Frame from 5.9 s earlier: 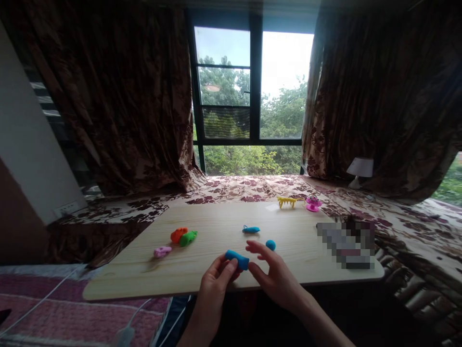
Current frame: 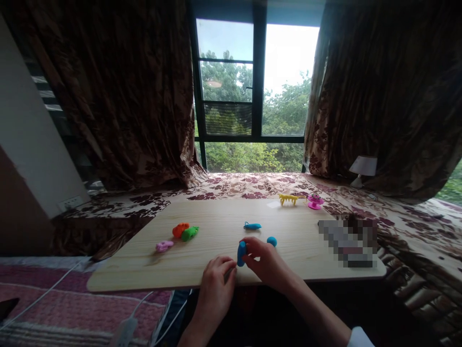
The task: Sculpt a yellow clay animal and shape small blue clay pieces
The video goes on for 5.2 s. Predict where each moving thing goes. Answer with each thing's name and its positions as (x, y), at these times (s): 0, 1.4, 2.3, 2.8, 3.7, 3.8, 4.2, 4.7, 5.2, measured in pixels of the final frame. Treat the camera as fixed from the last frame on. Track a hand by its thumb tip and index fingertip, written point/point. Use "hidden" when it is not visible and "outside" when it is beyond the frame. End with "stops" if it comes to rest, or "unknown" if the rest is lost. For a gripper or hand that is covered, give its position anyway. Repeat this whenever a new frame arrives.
blue clay cylinder: (241, 254) (240, 256) (248, 259) (245, 257) (245, 261) stops
left hand: (235, 268)/(239, 266) (243, 257)/(243, 245) (240, 258)/(241, 246) (238, 271)/(245, 268) (248, 273)/(247, 264) (248, 273)/(249, 266) (249, 272)/(251, 264) (248, 269)/(251, 256) (247, 269)/(250, 254)
right hand: (245, 260)/(240, 246) (246, 268)/(242, 264) (252, 266)/(250, 266) (249, 264)/(249, 266) (246, 256)/(242, 250) stops

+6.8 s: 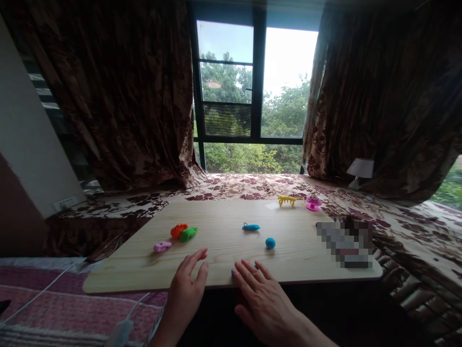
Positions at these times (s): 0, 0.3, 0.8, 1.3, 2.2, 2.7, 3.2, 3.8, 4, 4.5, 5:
blue clay cylinder: (235, 274) (237, 257) (235, 262) (235, 274) (252, 259) (251, 261) (252, 259) stops
left hand: (207, 262)/(208, 251) (209, 262)/(209, 250) (214, 263)/(215, 252) (218, 265)/(220, 254) (246, 272)/(250, 263) (248, 270)/(251, 270) (242, 272)/(249, 266) (252, 270)/(253, 258) (254, 266)/(255, 259) (252, 264)/(254, 265) (257, 266)/(257, 258)
right hand: (236, 309)/(231, 270) (229, 270)/(234, 244) (229, 281)/(233, 251) (250, 296)/(231, 272) (255, 261)/(250, 246) (256, 264)/(247, 247) (258, 266)/(249, 247) (259, 264)/(249, 245) (260, 255)/(249, 240) (253, 260)/(242, 246) (257, 258)/(248, 246)

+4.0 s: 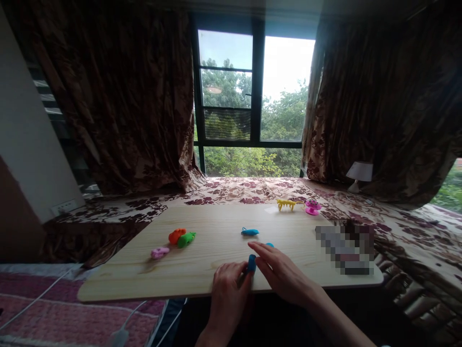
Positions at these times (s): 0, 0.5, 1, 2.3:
right hand: (258, 261)/(248, 245) (252, 266)/(240, 251) (256, 264)/(247, 252) (251, 265)/(246, 256)

